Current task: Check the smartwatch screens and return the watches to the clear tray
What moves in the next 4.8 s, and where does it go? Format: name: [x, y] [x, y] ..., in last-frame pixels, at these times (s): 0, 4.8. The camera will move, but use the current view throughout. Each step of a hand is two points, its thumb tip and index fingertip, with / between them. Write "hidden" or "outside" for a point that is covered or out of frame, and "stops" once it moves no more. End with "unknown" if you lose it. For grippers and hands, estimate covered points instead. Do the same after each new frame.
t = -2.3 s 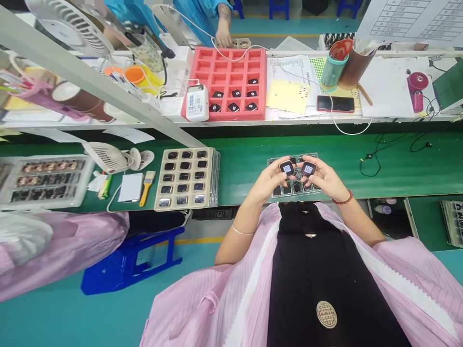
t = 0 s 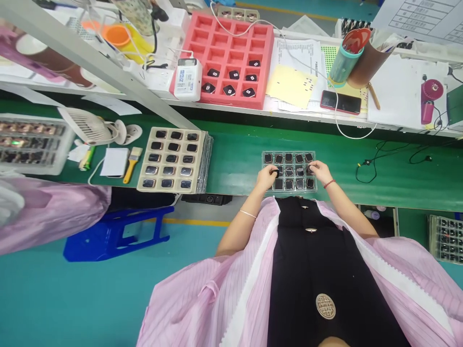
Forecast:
smartwatch with dark square screen: [276, 173] [268, 164]
smartwatch with dark square screen: [310, 170] [296, 166]

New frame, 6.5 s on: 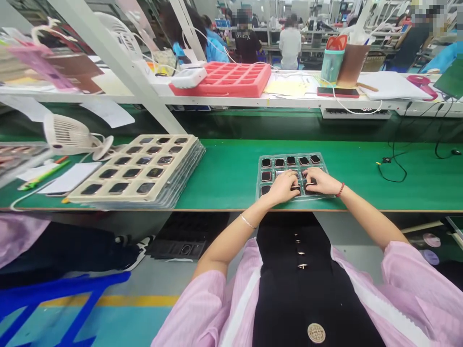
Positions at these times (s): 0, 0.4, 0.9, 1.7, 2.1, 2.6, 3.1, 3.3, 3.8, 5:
smartwatch with rose-gold case: [295, 188] [287, 159] [280, 157] [278, 160] [279, 157] [282, 157] [279, 160] [279, 160] [281, 158] [283, 161]
smartwatch with rose-gold case: [309, 186] [301, 156] [292, 154] [291, 153] [292, 154] [293, 155] [294, 154] [294, 155] [292, 152] [296, 154]
left hand: [298, 193]/[297, 188] [289, 156]/[291, 154] [281, 154]/[284, 154] [278, 155]/[280, 155] [279, 153]/[282, 153] [281, 157]/[286, 152] [282, 157]/[283, 156] [282, 164]/[283, 158] [283, 162]/[285, 154] [286, 159]/[286, 157]
right hand: [306, 188]/[310, 185] [300, 155]/[297, 153] [293, 154]/[287, 148] [293, 154]/[287, 152] [294, 154]/[288, 152] [296, 155]/[291, 153] [294, 152]/[290, 152] [291, 162]/[288, 154] [294, 154]/[289, 150] [293, 152]/[291, 155]

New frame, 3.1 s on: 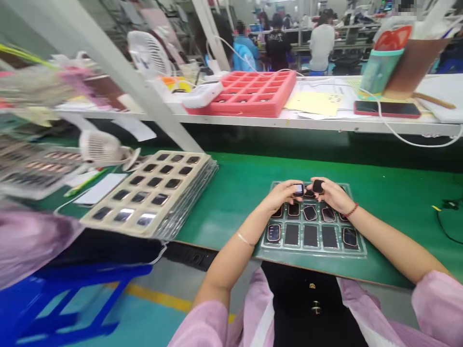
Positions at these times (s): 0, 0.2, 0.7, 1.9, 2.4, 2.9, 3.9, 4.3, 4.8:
smartwatch with rose-gold case: [298, 189] [296, 189] [300, 186] [304, 192] [309, 192] [306, 180] [300, 191] stops
right hand: [318, 184]/[312, 180] [313, 195]/[309, 182] [318, 186]/[311, 177] [317, 185]/[312, 185] unknown

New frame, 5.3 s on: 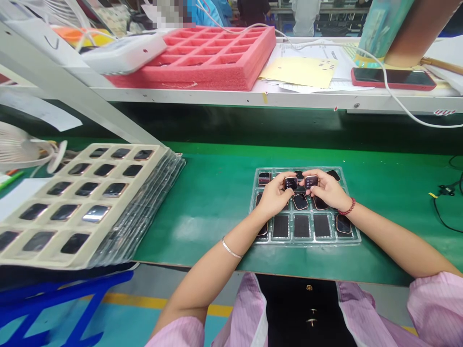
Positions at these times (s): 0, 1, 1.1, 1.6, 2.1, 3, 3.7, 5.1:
left hand: [292, 192]/[296, 176] [296, 188]/[297, 182] [297, 188]/[297, 183] [295, 190]/[296, 179] [292, 190]/[295, 178] [289, 193]/[293, 173] [293, 189]/[293, 174] [296, 182]/[293, 177]

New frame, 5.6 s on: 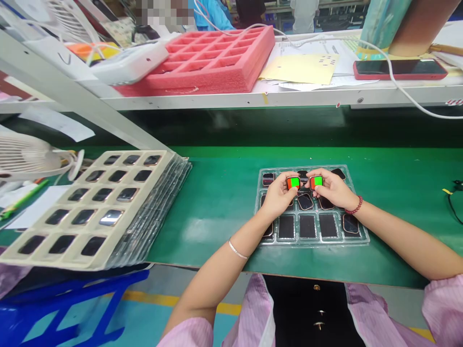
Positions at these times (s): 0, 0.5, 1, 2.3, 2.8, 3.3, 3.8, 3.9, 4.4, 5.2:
smartwatch with rose-gold case: [316, 182] [317, 184] [320, 186] [313, 182] [312, 183] [318, 173] [319, 174] [316, 178] [316, 183] [317, 183]
right hand: [313, 190]/[307, 178] [311, 193]/[306, 181] [312, 188]/[311, 187] [315, 193]/[304, 177] [314, 193]/[303, 178] [316, 180]/[310, 165] [318, 181]/[311, 169] [313, 190]/[309, 172] [312, 193]/[307, 181] [314, 193]/[308, 179]

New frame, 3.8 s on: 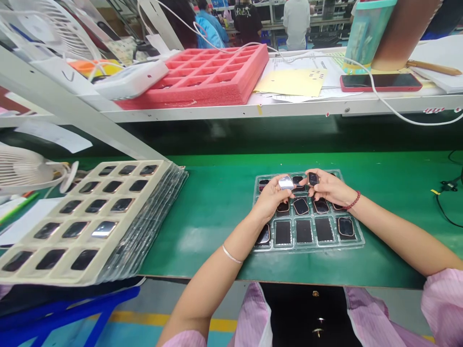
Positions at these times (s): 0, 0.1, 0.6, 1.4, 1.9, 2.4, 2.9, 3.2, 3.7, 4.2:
smartwatch with rose-gold case: [286, 182] [289, 184] [292, 186] [292, 190] [291, 192] [294, 190] [291, 187] [325, 312] [289, 183] [290, 193]
smartwatch with rose-gold case: [313, 178] [311, 182] [311, 187] [312, 187] [311, 188] [312, 189] [311, 187] [312, 187] [375, 253] [334, 213]
left hand: [293, 188]/[289, 177] [297, 195]/[291, 177] [295, 194]/[295, 177] [295, 197]/[297, 183] [298, 194]/[297, 187] [294, 198]/[298, 184] [299, 201]/[296, 181] outside/[344, 301] [297, 194]/[292, 176] [300, 196]/[295, 185]
right hand: [312, 185]/[306, 175] [308, 194]/[304, 177] [307, 197]/[302, 185] [309, 197]/[303, 184] [307, 194]/[302, 185] [309, 197]/[303, 187] [309, 198]/[302, 184] [309, 190]/[302, 180] [415, 264]/[341, 224] [344, 207]/[314, 196]

